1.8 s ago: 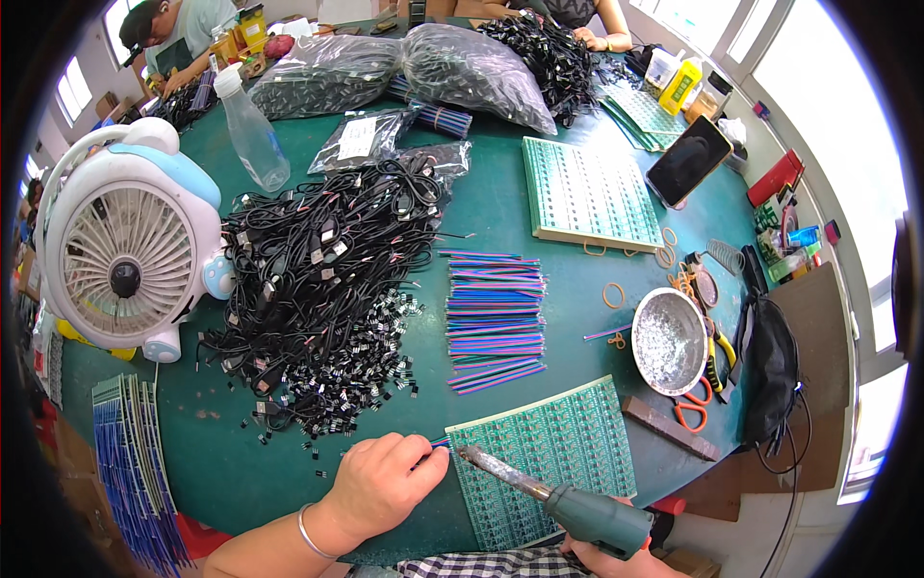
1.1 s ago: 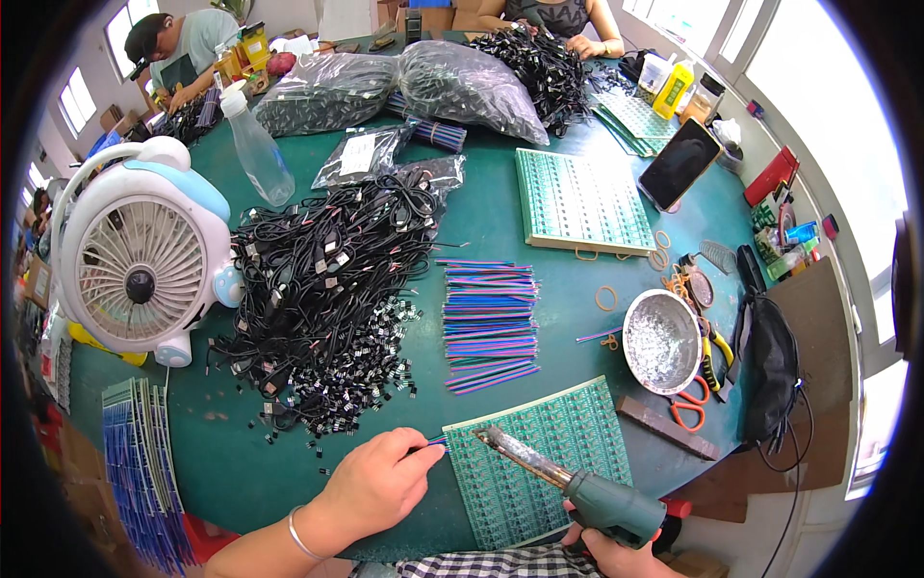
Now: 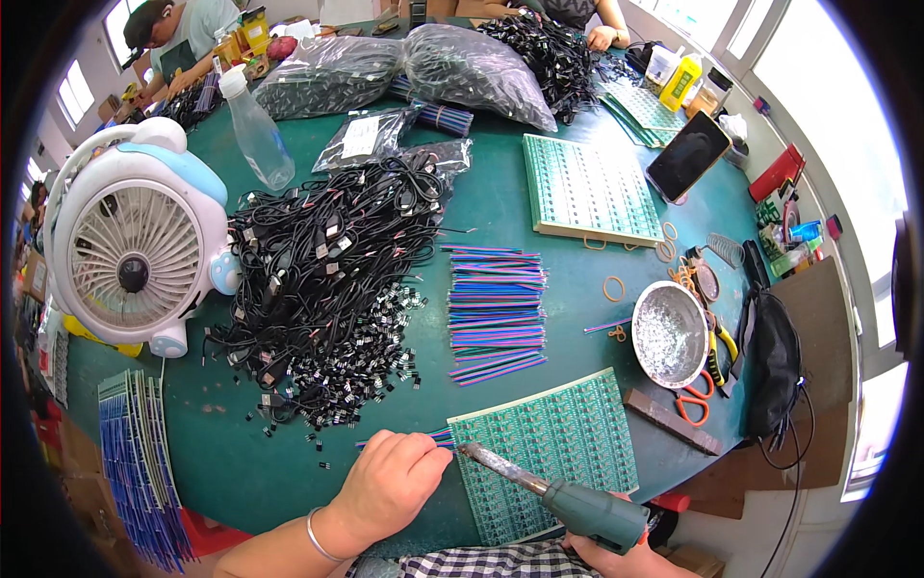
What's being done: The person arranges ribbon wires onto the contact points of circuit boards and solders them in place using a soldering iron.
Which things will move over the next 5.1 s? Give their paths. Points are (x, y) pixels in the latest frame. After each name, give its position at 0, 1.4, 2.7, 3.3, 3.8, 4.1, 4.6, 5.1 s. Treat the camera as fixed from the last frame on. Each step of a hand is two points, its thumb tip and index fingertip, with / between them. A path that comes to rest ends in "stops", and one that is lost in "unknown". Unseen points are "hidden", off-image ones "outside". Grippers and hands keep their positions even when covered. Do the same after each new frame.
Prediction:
green soldering gun: (582, 509) (590, 509) (696, 459) (789, 392) (771, 363) (748, 412) (741, 432) (727, 434)
multicolored ribbon wire: (437, 444) (440, 442) (442, 439) (403, 460) stops
left hand: (433, 469)/(444, 458) (434, 468)/(443, 458) (436, 465)/(445, 457) (784, 518)/(793, 501) (805, 465)/(811, 453) (481, 335)/(489, 318) outside/(645, 560) (488, 291)/(488, 287)
right hand: (569, 535)/(574, 503) (569, 537)/(579, 503) (669, 494)/(675, 464) (730, 405)/(729, 375) (719, 401)/(717, 381) (720, 444)/(733, 415) (711, 465)/(726, 431) (704, 463)/(715, 429)

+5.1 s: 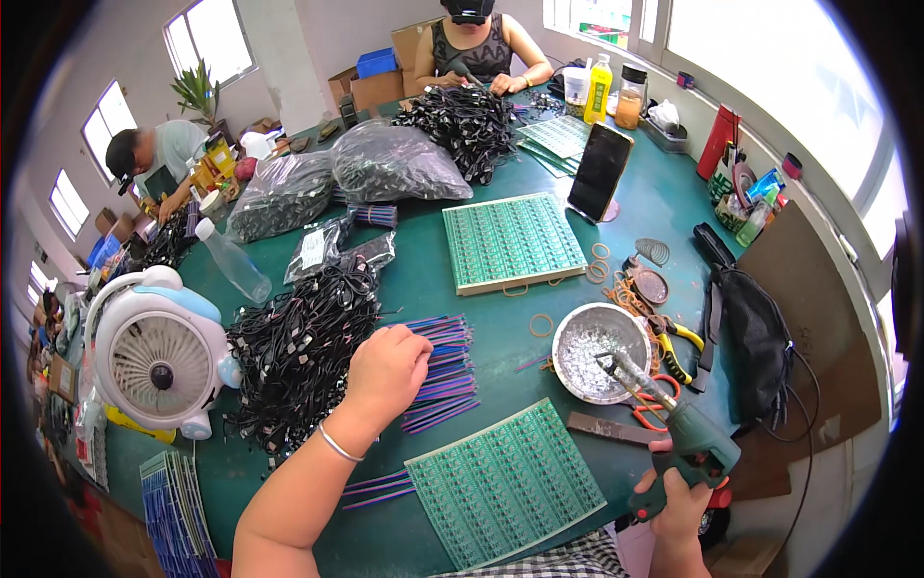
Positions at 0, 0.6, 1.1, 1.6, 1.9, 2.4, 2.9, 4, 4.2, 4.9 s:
green soldering gun: (696, 433) (689, 428) (686, 437) (687, 437) (655, 454) (518, 505) (567, 490) (559, 490) (554, 491) (526, 502)
small bunch of multicolored ribbon wires: hidden (432, 348) (435, 342) (433, 336) (470, 504) (489, 551) (480, 557) stops
left hand: (426, 355)/(425, 352) (430, 356)/(428, 344) (429, 349)/(431, 343) (421, 347)/(425, 341) (465, 510)/(471, 505) (484, 554)/(499, 548) (488, 549)/(491, 554) (487, 553)/(487, 550) (487, 551)/(484, 548) (498, 548)/(497, 547)
right hand: (671, 468)/(684, 430) (662, 464)/(673, 427) (662, 470)/(673, 435) (661, 472)/(670, 437) (635, 491)/(617, 455) (505, 542)/(507, 519) (524, 534)/(516, 494) (535, 542)/(528, 494) (531, 542)/(525, 495) (506, 544)/(512, 507)

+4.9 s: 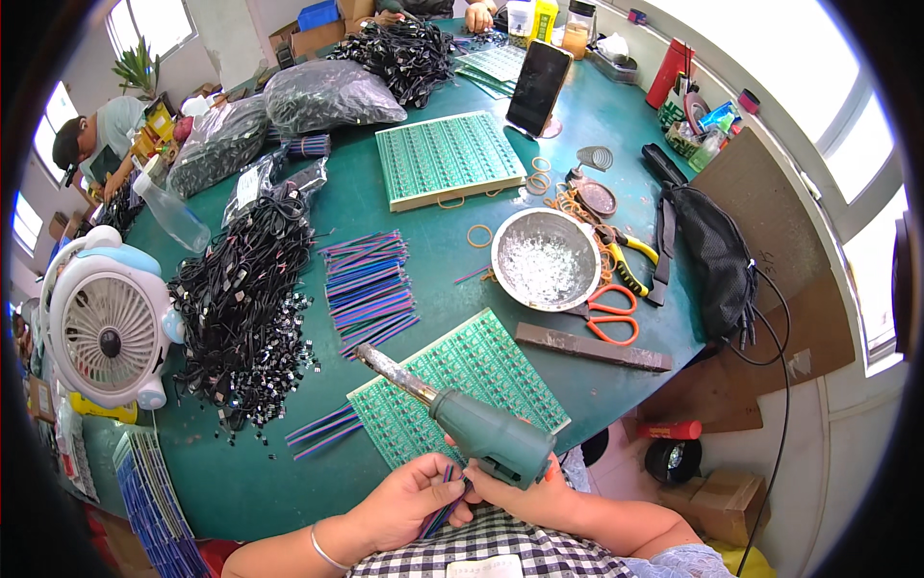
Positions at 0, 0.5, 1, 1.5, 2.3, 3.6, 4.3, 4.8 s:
green soldering gun: (481, 429) (478, 423) (514, 403) (552, 433) (556, 475) (530, 479) (549, 483) (555, 473)
small bunch of multicolored ribbon wires: (445, 499) (446, 494) (429, 472) (357, 462) (370, 447) stops
left hand: (458, 484)/(458, 483) (454, 481)/(457, 475) (443, 474)/(446, 465) (355, 468)/(359, 453) (368, 458)/(372, 445) stops
right hand: (465, 478)/(467, 435) (468, 468)/(468, 450) (484, 459)/(481, 419) (520, 480)/(505, 452) (528, 500)/(527, 479) (512, 502)/(510, 475) (516, 502)/(516, 476) (526, 495)/(524, 474)

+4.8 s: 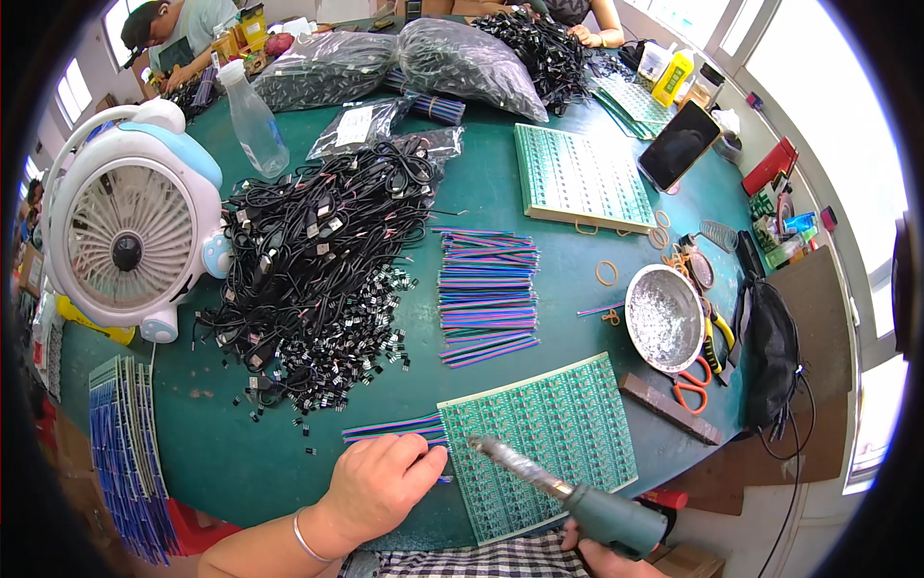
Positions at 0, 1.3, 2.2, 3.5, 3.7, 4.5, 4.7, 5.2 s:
green soldering gun: (608, 517) (746, 495) (628, 495) (591, 527) (588, 527) (582, 532) stops
rusty flat metal bar: (668, 409) (657, 422) (645, 424) stops
small bunch of multicolored ribbon wires: (436, 461) (576, 411) (461, 507) (435, 476) stops
left hand: (425, 469)/(439, 457) (581, 411)/(591, 391) (464, 511)/(469, 510) (425, 487)/(436, 472) stops
right hand: (574, 534)/(578, 514) (720, 517)/(732, 478) (593, 529)/(584, 492) (567, 550)/(570, 527) (565, 550)/(569, 524) (558, 553)/(568, 522) stops

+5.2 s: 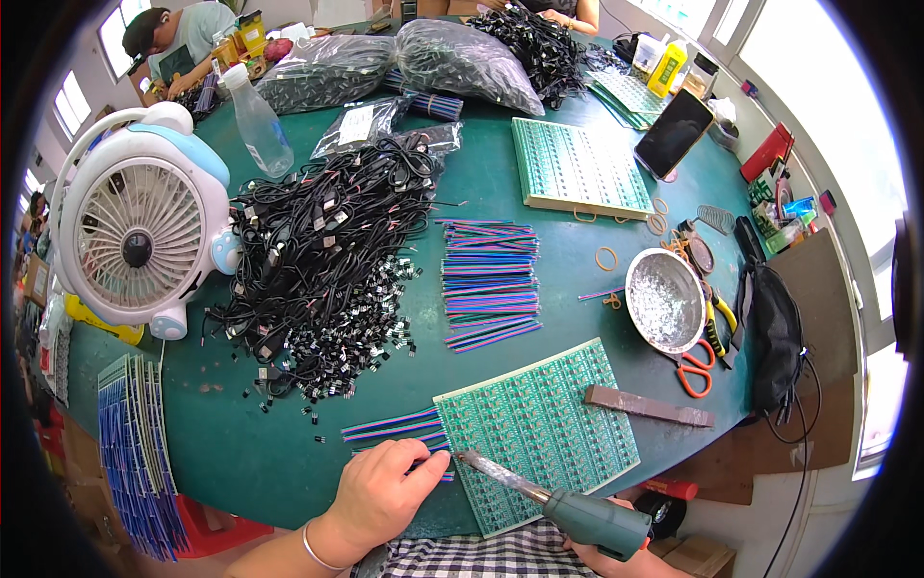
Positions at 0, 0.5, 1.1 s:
green soldering gun: (586, 520) (590, 522) (610, 515)

